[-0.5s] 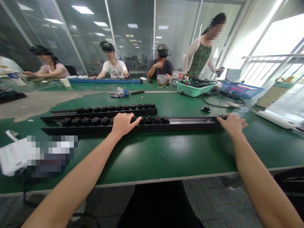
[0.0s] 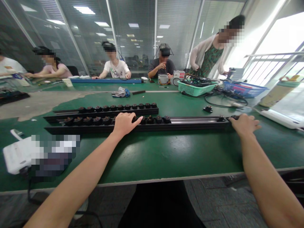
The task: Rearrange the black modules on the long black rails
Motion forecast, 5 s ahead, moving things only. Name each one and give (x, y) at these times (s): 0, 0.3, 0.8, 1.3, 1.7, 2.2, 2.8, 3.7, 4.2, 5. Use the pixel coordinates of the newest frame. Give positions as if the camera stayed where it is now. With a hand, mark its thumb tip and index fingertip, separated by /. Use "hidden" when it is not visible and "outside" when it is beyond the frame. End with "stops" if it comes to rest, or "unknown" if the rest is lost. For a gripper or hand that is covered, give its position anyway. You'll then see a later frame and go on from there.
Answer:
black socket module: (235, 118) (236, 123) stops
black socket module: (167, 119) (167, 119) (167, 119) (167, 118) (167, 119) (168, 119) (169, 119) (170, 118) (172, 119) (173, 118)
right hand: (231, 118)/(240, 117) (235, 122)/(238, 119) (176, 115)/(175, 112) (163, 119)/(164, 117) (164, 119)/(165, 118) (165, 119)/(165, 118) (166, 119)/(166, 117) (167, 120)/(168, 118) stops

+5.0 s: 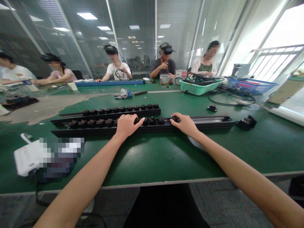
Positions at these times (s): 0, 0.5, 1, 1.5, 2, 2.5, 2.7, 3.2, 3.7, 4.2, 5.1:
black socket module: (175, 119) (175, 119) (176, 119) (178, 119) (179, 119) (180, 119) (181, 119) (182, 119) stops
right hand: (171, 120)/(171, 118) (172, 120)/(171, 118) (172, 120)/(171, 118) (174, 120)/(173, 118) (175, 120)/(175, 119) (176, 119)/(176, 119) (177, 119)/(177, 118) (178, 119)/(178, 118) (178, 120)/(177, 118) (180, 120)/(178, 117) (179, 120)/(180, 119)

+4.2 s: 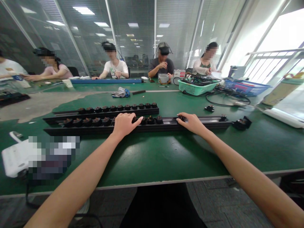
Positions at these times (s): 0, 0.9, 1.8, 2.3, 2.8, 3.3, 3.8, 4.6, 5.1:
black socket module: (182, 118) (182, 118) (185, 118) (187, 118) (187, 118) (187, 118) (188, 118) stops
right hand: (178, 120)/(176, 117) (177, 120)/(178, 119) (181, 119)/(181, 119) (182, 119)/(183, 119) (183, 120)/(183, 119) (182, 120)/(184, 119) (183, 119)/(184, 119) stops

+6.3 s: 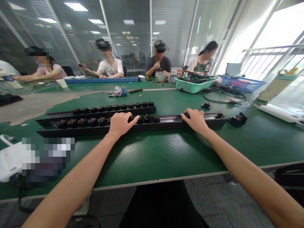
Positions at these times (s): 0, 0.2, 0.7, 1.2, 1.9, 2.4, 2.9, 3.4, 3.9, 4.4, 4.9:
black socket module: (187, 115) (187, 115) (188, 114) (190, 114) (190, 114) (191, 114) (191, 115) (194, 115) (194, 115) (195, 114) (198, 114)
right hand: (182, 114)/(184, 116) (183, 114)/(184, 116) (185, 114)/(187, 116) (186, 114)/(187, 116) (187, 113)/(189, 116) (189, 114)/(190, 116) (187, 116)/(189, 115) (187, 116)/(190, 116) (188, 116)/(192, 115) (189, 115)/(194, 114) (192, 114)/(196, 114)

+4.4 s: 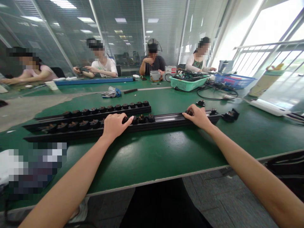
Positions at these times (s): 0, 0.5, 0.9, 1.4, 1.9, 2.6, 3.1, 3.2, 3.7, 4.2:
black socket module: (189, 113) (192, 112) (193, 112) (194, 112) (195, 112) (197, 111) (198, 112) stops
right hand: (183, 113)/(188, 112) (187, 112)/(191, 112) (188, 112)/(192, 112) (189, 111)/(193, 112) (190, 111)/(194, 112) (192, 111)/(195, 112) (194, 111)/(197, 112) stops

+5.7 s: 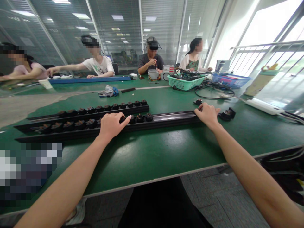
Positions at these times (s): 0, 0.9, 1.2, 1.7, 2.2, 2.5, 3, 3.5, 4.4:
black socket module: (200, 110) (202, 109) (203, 109) (206, 109) (209, 109) (210, 109) (212, 108) (213, 108) (217, 108)
right hand: (196, 110)/(199, 111) (199, 109)/(201, 110) (200, 108)/(202, 110) (203, 108)/(206, 110) (205, 108)/(208, 110) (206, 109)/(209, 109) (208, 108)/(212, 109) (210, 108)/(213, 109) (213, 108)/(216, 108)

